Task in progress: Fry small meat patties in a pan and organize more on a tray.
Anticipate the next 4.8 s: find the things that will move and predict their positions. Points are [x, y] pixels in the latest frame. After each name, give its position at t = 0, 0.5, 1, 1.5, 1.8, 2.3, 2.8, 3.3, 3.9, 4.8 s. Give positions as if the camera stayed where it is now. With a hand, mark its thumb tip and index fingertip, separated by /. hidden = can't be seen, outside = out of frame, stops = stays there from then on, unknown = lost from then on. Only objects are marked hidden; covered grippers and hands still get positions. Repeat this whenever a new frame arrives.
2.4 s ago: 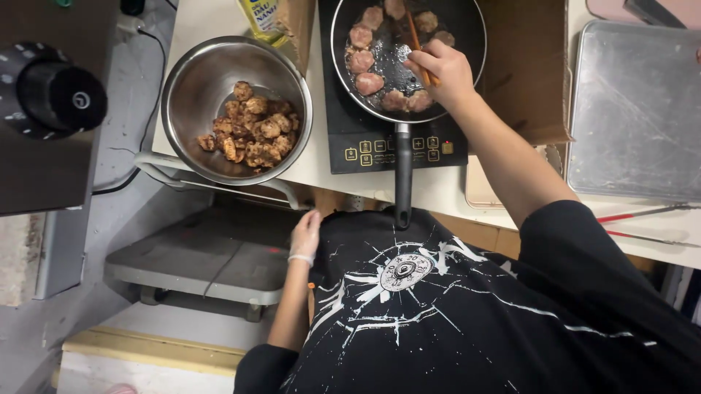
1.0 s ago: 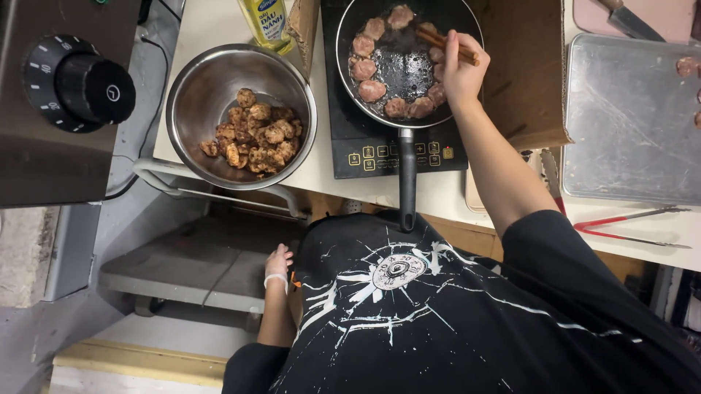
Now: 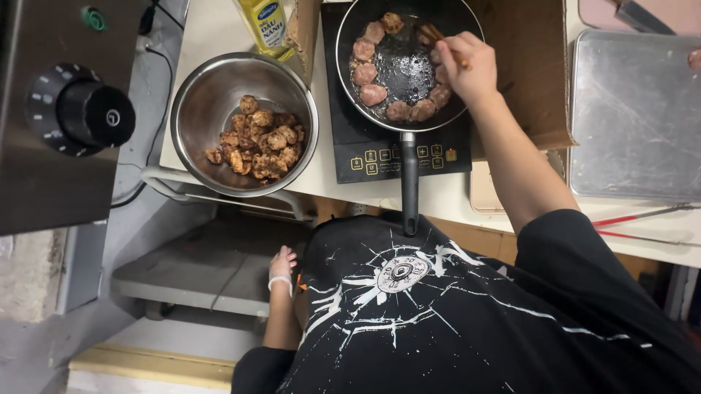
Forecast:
wooden chopsticks: [447, 46] [451, 46] [422, 57] [423, 54] [436, 65] [416, 52] [410, 48] [432, 54] [437, 38] [429, 85]
small meat patty: [391, 22] [405, 22] [414, 23] stops
small meat patty: [373, 32] [373, 32] [373, 32] [373, 32] [373, 32] [371, 24] [370, 28] [385, 30] [397, 23] [401, 23]
right hand: [439, 42]/[440, 44] [453, 38]/[453, 43] [428, 51]/[422, 56] [429, 46]/[425, 52] [445, 53]/[438, 61] [424, 43]/[417, 49] [420, 32]/[413, 47] [430, 54]/[432, 51] [449, 33]/[442, 37] [426, 91]/[427, 86]

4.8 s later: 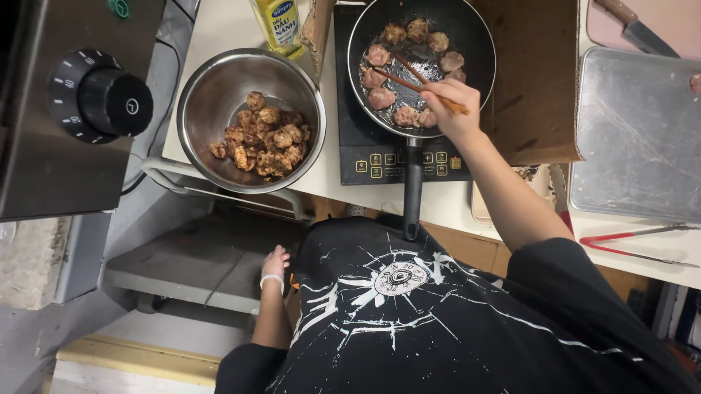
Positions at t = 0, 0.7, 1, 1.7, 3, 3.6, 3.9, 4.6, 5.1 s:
wooden chopsticks: [425, 88] [444, 50] [454, 52] [425, 101] [424, 99] [422, 86] [423, 52] [436, 98] [424, 72]
small meat patty: [378, 55] [382, 34] [397, 39] stops
small meat patty: [373, 78] [373, 78] [373, 78] [373, 78] [376, 71] [375, 55] [369, 56] [385, 64] [380, 54]
right hand: [422, 93]/[423, 88] [469, 32]/[450, 46] [478, 38]/[463, 49] [423, 107]/[423, 102] [422, 115]/[423, 106] [414, 97]/[418, 92] [444, 40]/[433, 49] [433, 114]/[435, 104] [420, 91]/[424, 82]

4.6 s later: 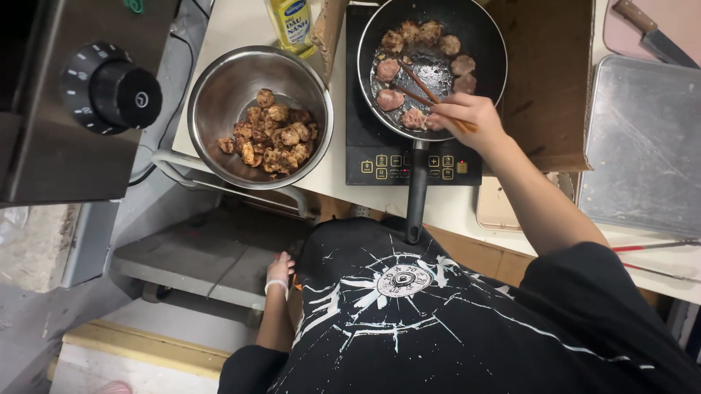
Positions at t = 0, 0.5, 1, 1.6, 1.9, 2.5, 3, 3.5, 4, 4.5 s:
wooden chopsticks: [435, 104] [425, 79] [413, 96] [436, 60] [463, 87] [428, 134] [457, 101] [472, 85] [450, 131] [457, 120]
small meat patty: [390, 100] [390, 100] [390, 100] [390, 100] [390, 100] [393, 100] [408, 69] [402, 83] [396, 102] [396, 102]
right hand: [432, 120]/[434, 110] [420, 97]/[424, 89] [412, 120]/[414, 110] [462, 34]/[447, 52] [486, 73]/[475, 85] [426, 155]/[431, 143] [453, 108]/[458, 104] [490, 69]/[478, 80] [459, 123]/[454, 126] [462, 112]/[459, 117]

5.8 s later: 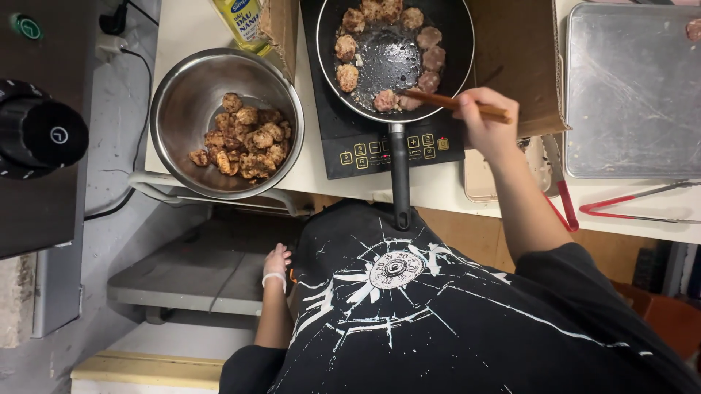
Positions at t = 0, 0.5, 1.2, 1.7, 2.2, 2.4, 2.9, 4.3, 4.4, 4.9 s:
wooden chopsticks: [456, 105] [444, 119] [429, 117] [427, 110] [444, 85] [456, 86] [455, 94] [452, 109] [467, 110] [442, 125]
small meat patty: [386, 101] [380, 101] [372, 100] [371, 82] [376, 78] [386, 79] [369, 93] stops
small meat patty: [411, 100] [411, 100] [411, 100] [411, 100] [411, 100] [411, 100] [411, 100] [391, 104] stops
right hand: [459, 99]/[456, 104] [454, 114]/[452, 123] [429, 124]/[430, 118] [429, 120]/[431, 113] [480, 70]/[463, 80] [485, 73]/[472, 81] [473, 85]/[462, 87] [461, 91]/[455, 106] [473, 92]/[466, 105] [439, 139]/[442, 128]

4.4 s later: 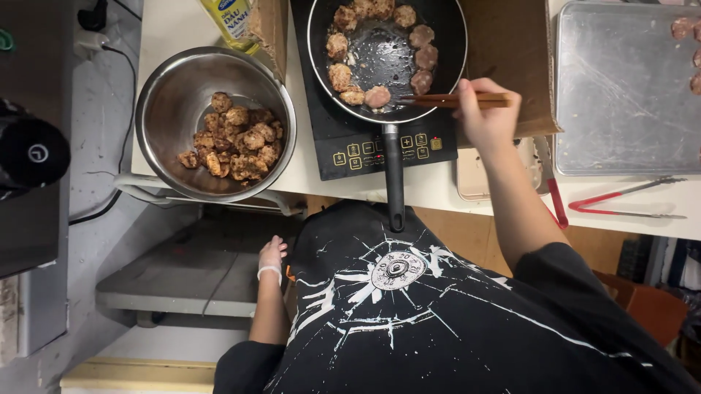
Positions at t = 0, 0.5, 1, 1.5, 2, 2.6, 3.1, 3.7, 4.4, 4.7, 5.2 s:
wooden chopsticks: [455, 101] [430, 117] [441, 82] [437, 82] [445, 59] [426, 87] [442, 60] [422, 86] [454, 59] [457, 58] [462, 68]
small meat patty: [377, 96] [375, 97] [380, 69] [388, 54] [376, 57] [379, 56] [372, 52] [385, 49] [393, 45] [394, 44] [390, 63]
right hand: [461, 82]/[453, 95] [427, 131]/[430, 120] [453, 74]/[444, 79] [439, 85]/[440, 80] [485, 39]/[462, 52] [429, 89]/[431, 87] [478, 41]/[457, 53] [423, 88]/[426, 84] [483, 45]/[466, 54] [477, 46]/[463, 51] [487, 56]/[472, 65]

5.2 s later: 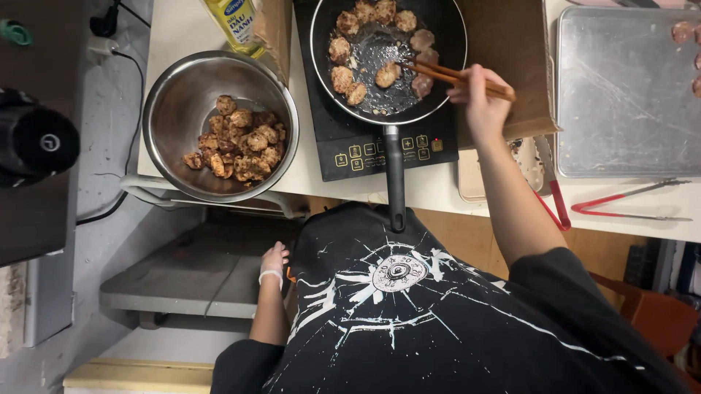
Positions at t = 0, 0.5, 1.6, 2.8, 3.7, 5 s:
wooden chopsticks: [458, 79] [447, 89] [457, 107] [461, 126] [466, 121] [462, 129]
black frying pan: [389, 47] [389, 47] [389, 47] [394, 63] [385, 69] [395, 64]
small meat patty: [387, 74] [384, 87] [394, 102] [404, 109] stops
small meat patty: [422, 85] [422, 85] [422, 85] [406, 111] [401, 122] [414, 106]
left hand: [279, 240]/[285, 245] [277, 240]/[283, 244] [348, 151]/[347, 134] [376, 168]/[393, 194] [366, 173]/[384, 198] [387, 171]/[409, 191]
right hand: [482, 68]/[468, 77] [470, 74]/[455, 85] [472, 96]/[462, 102] [464, 113]/[459, 120] [476, 114]/[470, 118] [464, 126]/[461, 126]

